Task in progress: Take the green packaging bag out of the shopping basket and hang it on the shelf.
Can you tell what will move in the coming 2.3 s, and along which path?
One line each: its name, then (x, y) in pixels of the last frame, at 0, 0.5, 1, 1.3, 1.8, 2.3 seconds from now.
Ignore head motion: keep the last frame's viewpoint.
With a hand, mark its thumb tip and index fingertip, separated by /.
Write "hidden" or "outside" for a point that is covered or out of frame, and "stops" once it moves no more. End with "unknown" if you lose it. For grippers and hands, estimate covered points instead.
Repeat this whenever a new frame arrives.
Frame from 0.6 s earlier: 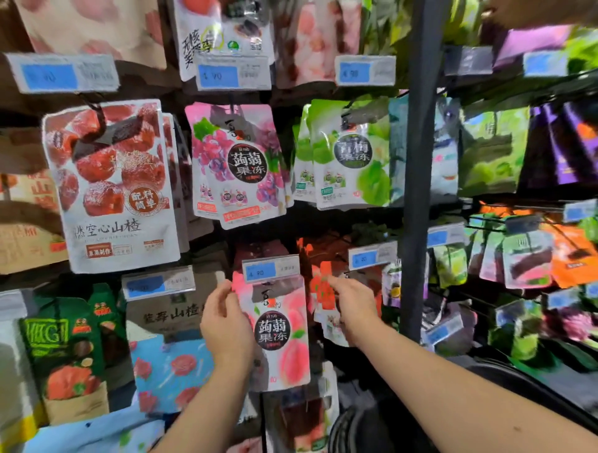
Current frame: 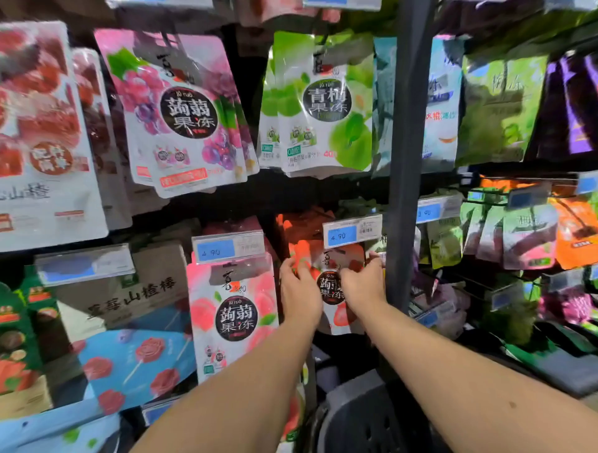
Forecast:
left hand: (299, 262)/(298, 256) (279, 244)/(286, 265) (277, 242)/(290, 261) (282, 244)/(288, 252) (302, 247)/(294, 244) (300, 244)/(300, 254)
right hand: (341, 273)/(362, 259) (333, 254)/(339, 245) (338, 253)/(338, 258) (333, 253)/(337, 252) (335, 255)/(344, 247) (357, 268)/(356, 257)

